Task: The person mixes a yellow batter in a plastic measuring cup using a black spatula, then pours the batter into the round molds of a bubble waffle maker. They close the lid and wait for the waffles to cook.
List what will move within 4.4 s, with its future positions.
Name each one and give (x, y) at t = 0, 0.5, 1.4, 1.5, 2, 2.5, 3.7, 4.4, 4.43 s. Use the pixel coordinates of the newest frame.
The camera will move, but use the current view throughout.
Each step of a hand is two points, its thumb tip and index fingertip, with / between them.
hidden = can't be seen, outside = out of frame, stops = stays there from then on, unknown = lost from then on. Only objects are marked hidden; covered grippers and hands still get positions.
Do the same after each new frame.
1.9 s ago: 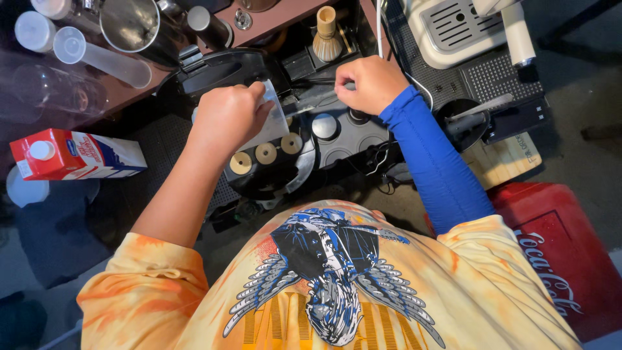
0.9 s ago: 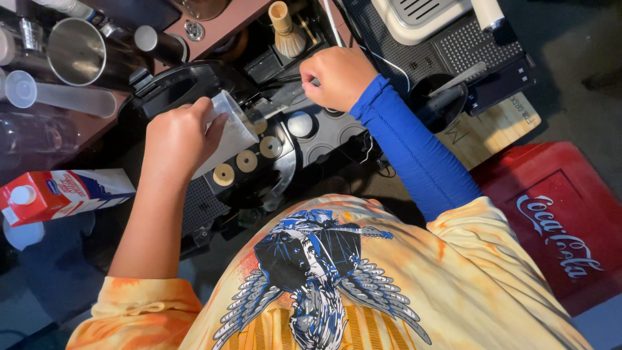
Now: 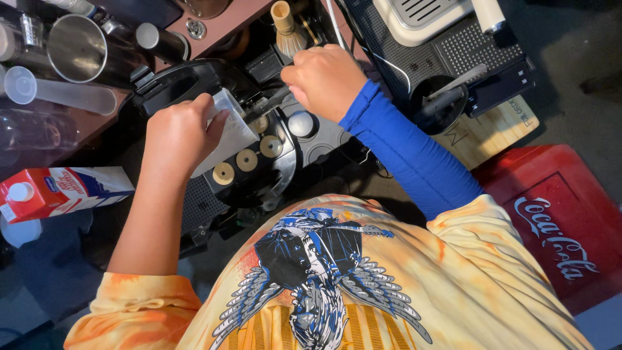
translucent plastic measuring cup: (225, 130) (216, 133) (229, 146) (230, 146) (230, 142) (237, 142) (243, 146) stops
thin black spatula: (276, 99) (283, 99) (293, 140) (299, 143) (339, 144) (285, 136) (325, 133) (306, 126) (304, 123)
left hand: (226, 114)/(204, 118) (211, 119)/(187, 128) (211, 129)/(197, 137) (210, 130)/(197, 138) (218, 131)/(200, 141) (222, 134)/(205, 141) (237, 138)/(213, 141) stops
right hand: (294, 89)/(298, 84) (305, 86)/(311, 82) (314, 149)/(312, 142) (323, 150)/(320, 144) (375, 149)/(376, 146) (319, 157)/(319, 159) (357, 135)/(358, 132) (335, 125)/(336, 123) (335, 122)/(336, 120)

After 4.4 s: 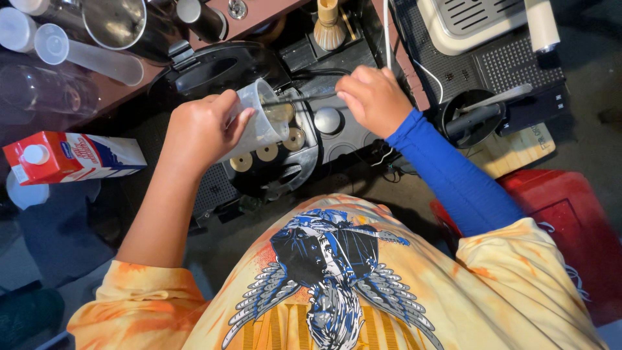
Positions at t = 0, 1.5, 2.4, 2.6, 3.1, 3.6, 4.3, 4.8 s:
thin black spatula: (311, 97) (293, 99) (295, 104) (308, 107) (318, 108) (316, 109) (310, 109) (318, 108)
left hand: (251, 112)/(228, 114) (260, 116)/(239, 115) (260, 114)/(236, 116) (256, 115)/(234, 117) (257, 119)/(238, 121) (256, 124)/(234, 128) (258, 122)/(236, 124) (246, 126)/(225, 129)
right hand: (341, 96)/(342, 94) (310, 102)/(306, 101) (321, 108)/(314, 108) (340, 108)/(334, 109) (351, 107)/(344, 106) (351, 106)/(345, 107) (342, 104)/(338, 108) (353, 106)/(346, 107)

